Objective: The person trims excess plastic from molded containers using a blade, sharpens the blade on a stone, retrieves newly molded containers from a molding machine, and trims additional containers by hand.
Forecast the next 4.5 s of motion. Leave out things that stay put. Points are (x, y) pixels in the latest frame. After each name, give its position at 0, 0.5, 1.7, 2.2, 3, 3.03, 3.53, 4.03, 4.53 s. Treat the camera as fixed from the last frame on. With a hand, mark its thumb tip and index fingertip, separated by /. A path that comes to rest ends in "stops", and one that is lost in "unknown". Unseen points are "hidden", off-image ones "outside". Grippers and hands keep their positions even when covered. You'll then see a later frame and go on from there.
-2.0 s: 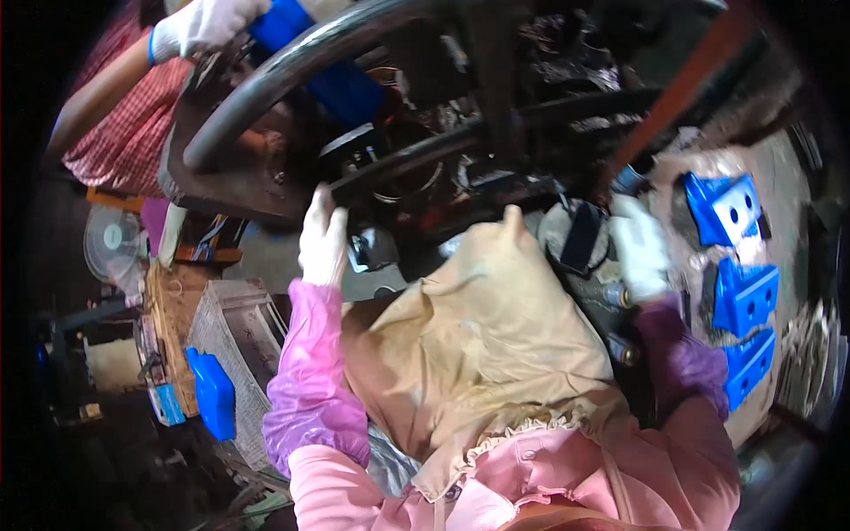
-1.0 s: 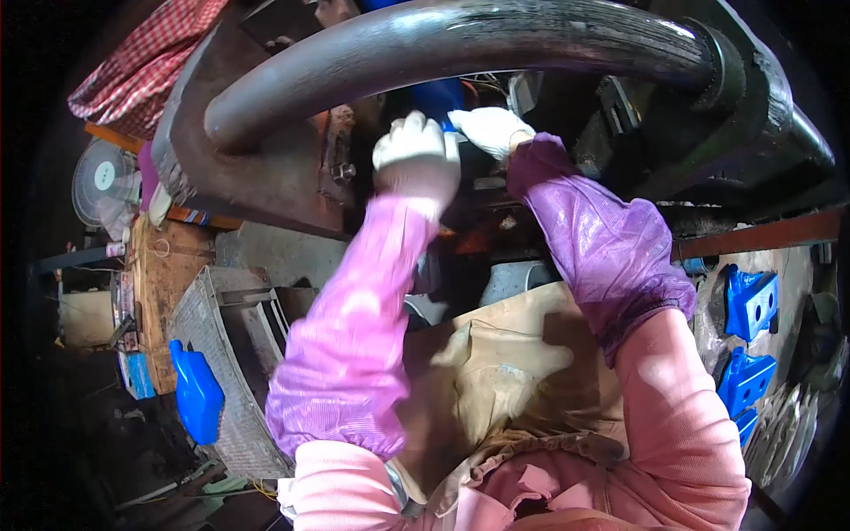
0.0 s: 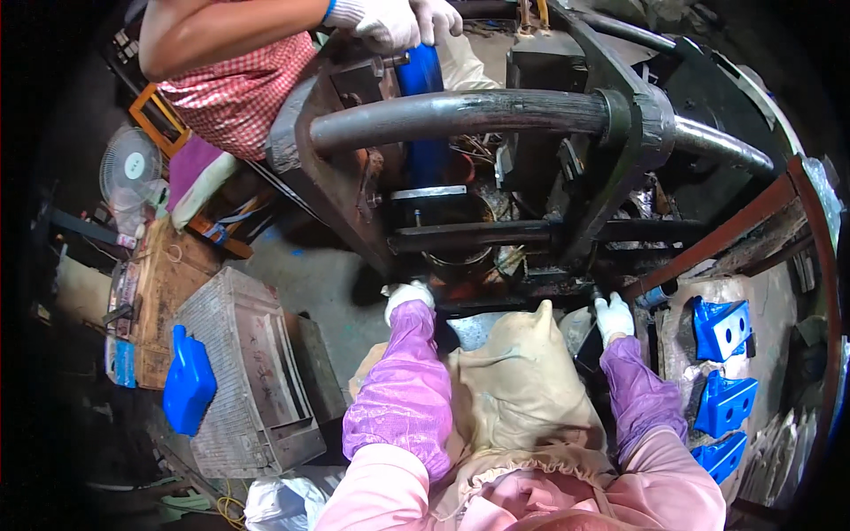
blue molded plastic jug: (721, 329) (721, 329) (721, 329) (721, 329) (721, 329) (721, 329) (721, 329) (718, 318) (735, 402)
left hand: (418, 283)/(398, 290) (420, 281)/(400, 287) (424, 279)/(414, 293) (435, 281)/(412, 288) (422, 290)/(398, 289) (421, 280)/(392, 282) (440, 278)/(430, 272) (393, 302)/(377, 287) (589, 273)/(581, 239)
right hand: (600, 296)/(612, 293) (584, 305)/(603, 297) (584, 309)/(608, 293) (583, 312)/(609, 292) (635, 361)/(641, 356) (646, 371)/(648, 372) (699, 399)/(691, 396) (695, 321)/(691, 331) (709, 437)/(698, 429)

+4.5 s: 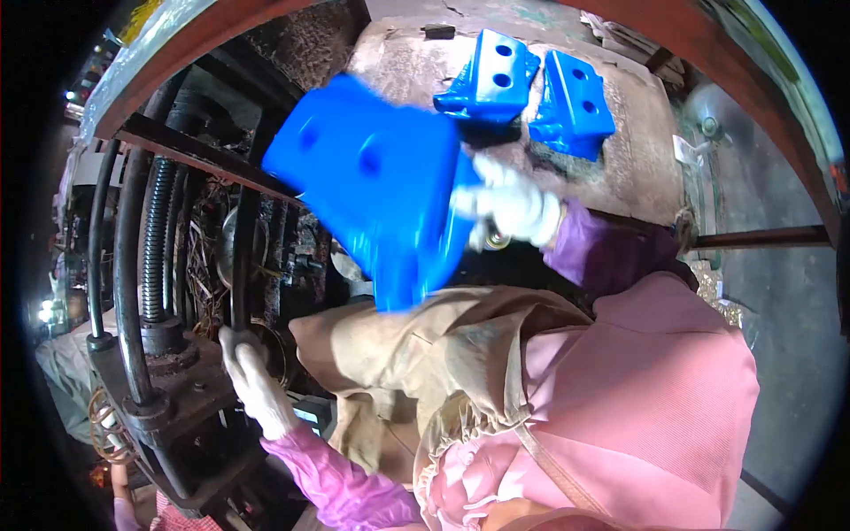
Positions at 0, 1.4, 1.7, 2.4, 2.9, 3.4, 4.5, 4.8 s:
blue molded plastic jug: (379, 179) (357, 421) (360, 421) (375, 401) (372, 407) stops
small trimming knife: hidden (375, 282) (382, 309) (408, 397) (417, 394) (415, 392) (416, 404) (397, 409)
left hand: (242, 351)/(228, 334) (255, 420)/(267, 395) (253, 405)/(257, 382) (267, 412)/(282, 396) (269, 412)/(285, 398) (270, 411)/(294, 399) stops
right hand: (449, 200)/(446, 202) (399, 263)/(390, 258) (364, 394)/(358, 400) (407, 398)/(389, 388) (425, 378)/(391, 401) (412, 376)/(387, 396) (413, 408)/(410, 392) (401, 405)/(393, 397)

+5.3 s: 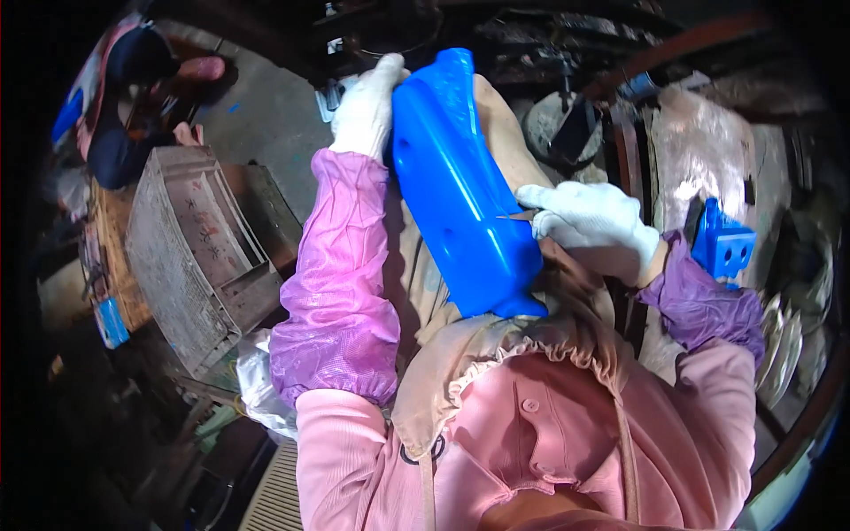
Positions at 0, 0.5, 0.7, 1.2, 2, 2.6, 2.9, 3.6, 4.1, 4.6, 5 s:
blue molded plastic jug: (462, 192) (475, 195) (478, 193) (496, 185) (462, 126) (500, 172) (476, 202) (460, 222) (476, 225) (491, 236) (490, 235)
small trimming knife: (518, 216) hidden hidden hidden hidden hidden hidden hidden (574, 308) (520, 241) hidden
left hand: (399, 58)/(399, 73) (394, 72)/(405, 91) (402, 59)/(408, 79) (398, 55)/(353, 0) (556, 206)/(563, 189) (282, 378)/(257, 321) (203, 396)/(190, 395) (388, 86)/(411, 70) (402, 83)/(406, 79) (395, 83)/(428, 88) (424, 87)/(438, 86)
right hand: (550, 228)/(541, 223) (513, 181)/(514, 176) (493, 107)/(501, 104) (526, 158)/(515, 132) (468, 59)/(463, 68) (446, 41)/(451, 87) (476, 104)/(465, 119) (533, 333)/(514, 310) (600, 310)/(582, 284) (540, 244)/(528, 217) (493, 159)/(499, 149)

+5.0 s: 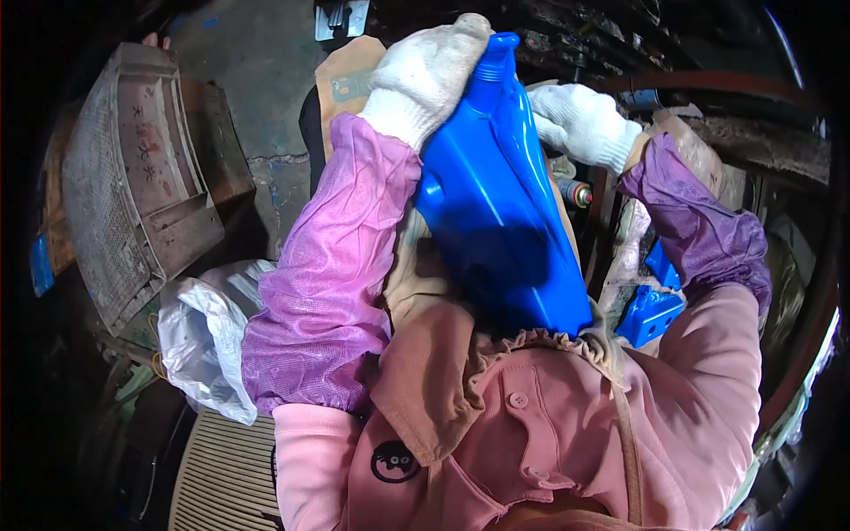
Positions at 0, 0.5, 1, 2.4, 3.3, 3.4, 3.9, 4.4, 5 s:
blue molded plastic jug: (498, 206) (504, 207) (504, 210) (496, 148) (509, 133) (509, 127) (436, 88) (479, 163) (474, 151)
small trimming knife: hidden hidden hidden hidden hidden hidden (668, 78) (602, 123) (511, 189)
left hand: (485, 31)/(482, 39) (487, 29)/(481, 40) (489, 24)/(484, 43) (502, 21)/(489, 42) (523, 32)/(501, 50) (522, 27)/(509, 47) outside (530, 12)/outside outside/(469, 24)
right hand: (517, 128)/(518, 121) (510, 110)/(509, 86) (521, 92)/(516, 52) (602, 157)/(606, 133) (630, 142)/(626, 95) (629, 139)/(619, 86) (698, 83)/(676, 43) (551, 67)/(509, 64) (525, 222)/(543, 166)

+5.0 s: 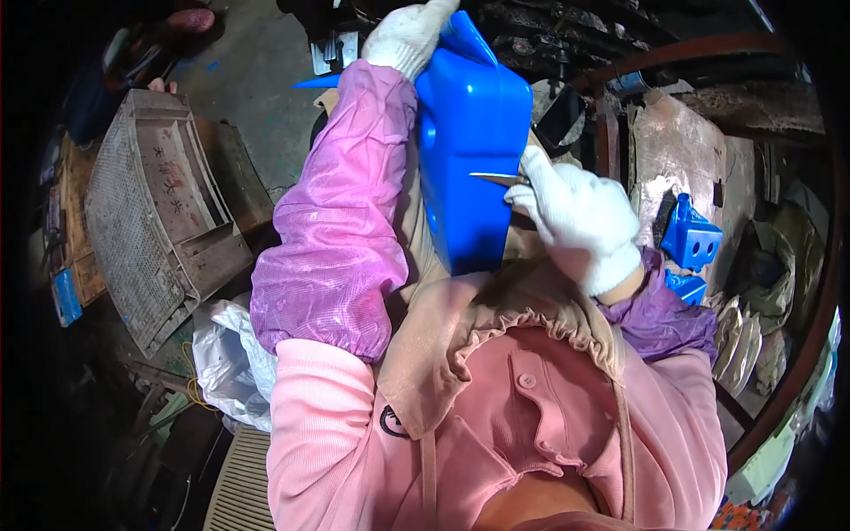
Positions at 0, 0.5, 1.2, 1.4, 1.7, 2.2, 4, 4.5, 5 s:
blue molded plastic jug: (467, 153) (472, 160) (464, 159) (464, 164) (461, 159) (466, 157) (563, 219) stops
small trimming knife: (498, 178) (570, 69) (519, 168) (560, 76) (521, 157) (519, 110) hidden hidden hidden
left hand: (450, 1)/(443, 38) (455, 9)/(441, 29) (436, 30)/(443, 17) (443, 26)/(447, 17) (448, 8)/(426, 36) (452, 7)/(430, 36) (574, 126)/(576, 112) (558, 127)/(572, 103) (563, 130)/(574, 105)
right hand: (516, 208)/(523, 153) (580, 99)/(584, 68) (534, 184)/(544, 140) (569, 125)/(575, 92) (542, 174)/(543, 137) (543, 121)/(534, 88) (635, 203)/(630, 199) (623, 212)/(605, 191) (624, 208)/(615, 208)

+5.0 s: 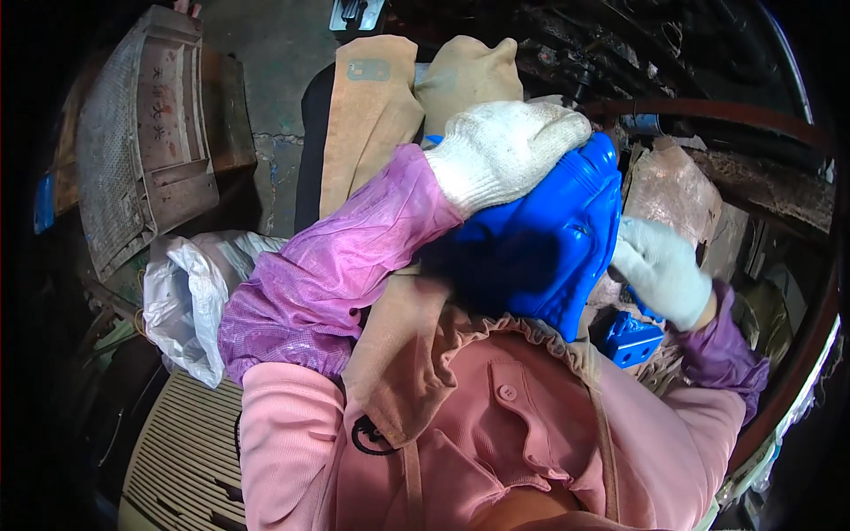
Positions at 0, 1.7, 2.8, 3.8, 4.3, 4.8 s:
blue molded plastic jug: (531, 239) (537, 228) (483, 209) (435, 90) (431, 88) (442, 122)
small trimming knife: hidden hidden hidden (512, 174) (473, 169) outside
left hand: (560, 150)/(580, 127) (537, 152)/(568, 122) (83, 358)/(87, 323) (417, 134)/(408, 92) (425, 138)/(412, 86) (431, 161)/(398, 100)
right hand: (600, 246)/(592, 243) (575, 210)/(580, 170) (530, 90)/(504, 58) (519, 206)/(515, 169) (481, 180)/(490, 158) (536, 3)/(525, 3)

